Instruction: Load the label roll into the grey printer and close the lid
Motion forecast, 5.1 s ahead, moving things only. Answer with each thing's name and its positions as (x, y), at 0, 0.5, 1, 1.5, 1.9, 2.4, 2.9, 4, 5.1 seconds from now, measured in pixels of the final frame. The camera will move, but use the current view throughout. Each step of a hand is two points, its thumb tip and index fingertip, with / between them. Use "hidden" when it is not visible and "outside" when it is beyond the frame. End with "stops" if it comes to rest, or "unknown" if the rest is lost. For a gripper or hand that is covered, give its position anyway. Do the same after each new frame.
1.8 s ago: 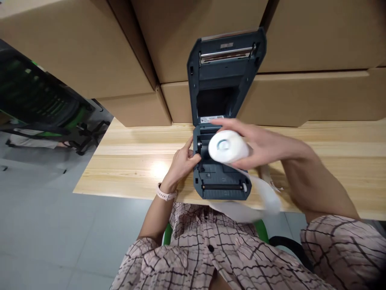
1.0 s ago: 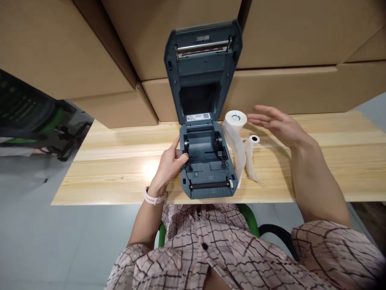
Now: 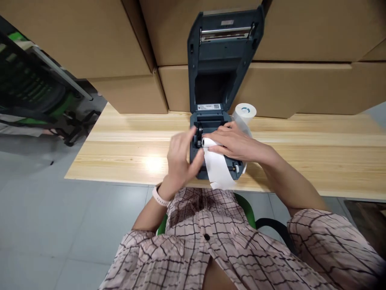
grey label printer's hinged lid: (221, 61) (221, 61) (218, 63) (217, 128) (213, 139) (214, 145) (214, 143) (213, 140) (216, 70)
left hand: (203, 152)/(198, 128) (207, 182)/(225, 163) (207, 179)/(228, 166) (208, 182)/(219, 185) (213, 178)/(208, 157) (215, 183)/(214, 159) (214, 183)/(214, 162) (216, 184)/(227, 183) (215, 188)/(225, 178)
right hand: (208, 148)/(203, 144) (207, 143)/(207, 143) outside (249, 150)/(224, 131) (231, 170)/(219, 153) (239, 167)/(220, 155) (238, 166)/(222, 157) (227, 155)/(215, 156) outside/(248, 1)

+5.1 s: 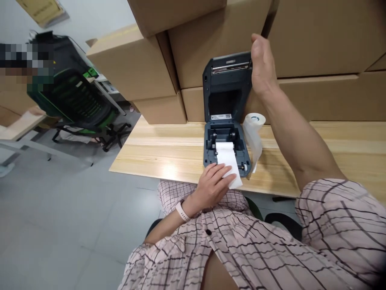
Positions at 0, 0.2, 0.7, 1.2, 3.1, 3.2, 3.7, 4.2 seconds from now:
large white label roll: (253, 126) (253, 126) (253, 126) (253, 126) (260, 114) (246, 123) (226, 140) (222, 138)
left hand: (227, 184)/(236, 175) (227, 184)/(235, 176) (225, 183)/(235, 175) (218, 181)/(224, 163) (208, 144)/(205, 125) (208, 144)/(206, 126) (208, 144)/(207, 127) (208, 144)/(209, 129)
right hand: (255, 38)/(250, 39) (256, 44)/(247, 59) (243, 57)/(256, 39) (232, 117)/(225, 118) (254, 112)/(244, 106) (245, 129)/(231, 115) (225, 151)/(219, 140) (219, 154)/(212, 143)

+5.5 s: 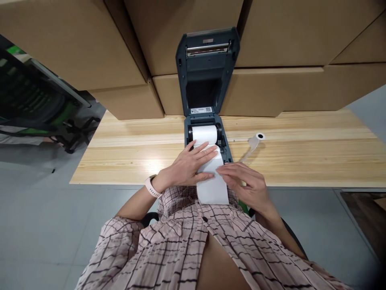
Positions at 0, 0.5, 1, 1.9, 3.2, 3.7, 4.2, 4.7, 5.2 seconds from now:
grey label printer's hinged lid: (206, 72) (208, 99) (212, 129) (208, 141) (207, 141) (208, 142) (212, 88) (206, 75) (206, 73)
left hand: (213, 177)/(219, 153) (214, 198)/(223, 186) (188, 190)/(200, 188) (196, 163)/(179, 138) (188, 171)/(183, 155) (196, 176)/(183, 150) (188, 128)/(183, 113) (193, 143)/(188, 121) (189, 144)/(190, 127)

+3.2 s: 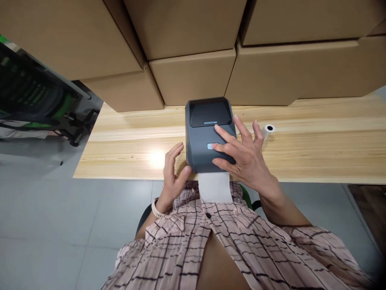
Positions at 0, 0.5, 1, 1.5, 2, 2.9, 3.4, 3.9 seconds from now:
grey label printer's hinged lid: (210, 135) (212, 135) (216, 71) (209, 55) stops
large white label roll: (208, 128) (208, 128) (208, 128) (208, 128) (207, 128) (242, 112) stops
small white paper roll with black core: (267, 131) (267, 131) (267, 131) (267, 131) (267, 131) (267, 131) (267, 132) (213, 135)
left hand: (189, 167)/(184, 149) (198, 172)/(184, 144) (190, 120)/(184, 103) (196, 136)/(190, 112) (191, 137)/(192, 119) (190, 137)/(191, 116) (191, 138)/(192, 117) (191, 137)/(194, 118)
right hand: (210, 160)/(210, 151) (239, 163)/(239, 139) (237, 97)/(285, 32) (212, 73)/(225, 25) (200, 139)/(194, 117) (240, 115)/(239, 88) (268, 137)/(260, 128) (213, 140)/(201, 130)

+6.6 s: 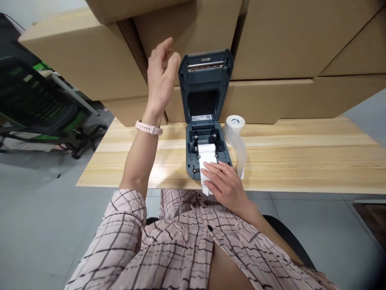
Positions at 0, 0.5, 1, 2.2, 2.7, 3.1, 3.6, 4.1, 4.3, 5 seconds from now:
grey label printer's hinged lid: (204, 85) (214, 120) (208, 145) (208, 146) (208, 144) (210, 135) (206, 92) (205, 86) stops
small white paper roll with black core: (207, 148) (207, 148) (207, 148) (207, 148) (207, 148) (207, 148) (207, 148) (206, 150) (206, 149) (250, 139)
left hand: (173, 51)/(172, 46) (191, 118)/(201, 109) (196, 165)/(204, 156) (219, 181)/(222, 197) (209, 185)/(206, 200) (169, 161)/(176, 168) (196, 143)/(189, 128) (197, 144)/(189, 128) (193, 146)/(186, 126) (191, 146)/(188, 128)
right hand: (205, 180)/(200, 172) (214, 190)/(206, 187) (225, 192)/(218, 169) (228, 173)/(215, 156) (208, 166)/(206, 156) (233, 169)/(229, 133) (207, 78)/(224, 37) (203, 148)/(199, 147) (203, 152)/(195, 146) (250, 144)/(246, 131)

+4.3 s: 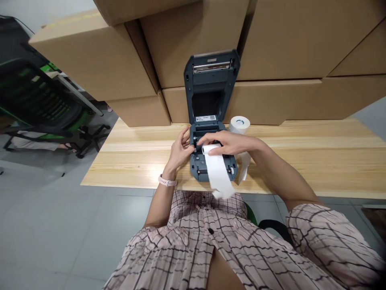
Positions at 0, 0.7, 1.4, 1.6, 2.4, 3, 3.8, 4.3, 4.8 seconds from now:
grey label printer's hinged lid: (210, 86) (210, 86) (210, 86) (210, 86) (210, 86) (210, 86) (210, 86) (217, 112) (209, 145)
large white label roll: (238, 127) (238, 127) (242, 122) (240, 110) (207, 143) (210, 141) (210, 141) (210, 141) hidden
small white paper roll with black core: (211, 150) (255, 140) stops
left hand: (197, 146)/(190, 127) (195, 146)/(192, 128) (196, 146)/(193, 128) (195, 147)/(193, 129) (195, 147)/(194, 130) (195, 146)/(195, 132) (218, 184)/(224, 165) (196, 188)/(210, 185) (192, 163)/(182, 144)
right hand: (208, 153)/(199, 146) (255, 145)/(251, 132) (240, 120)/(236, 113) (239, 114)/(226, 111) (202, 153)/(198, 138) (205, 187)/(198, 166) (241, 112)/(237, 94) (269, 85)/(226, 92) (227, 158)/(234, 135)

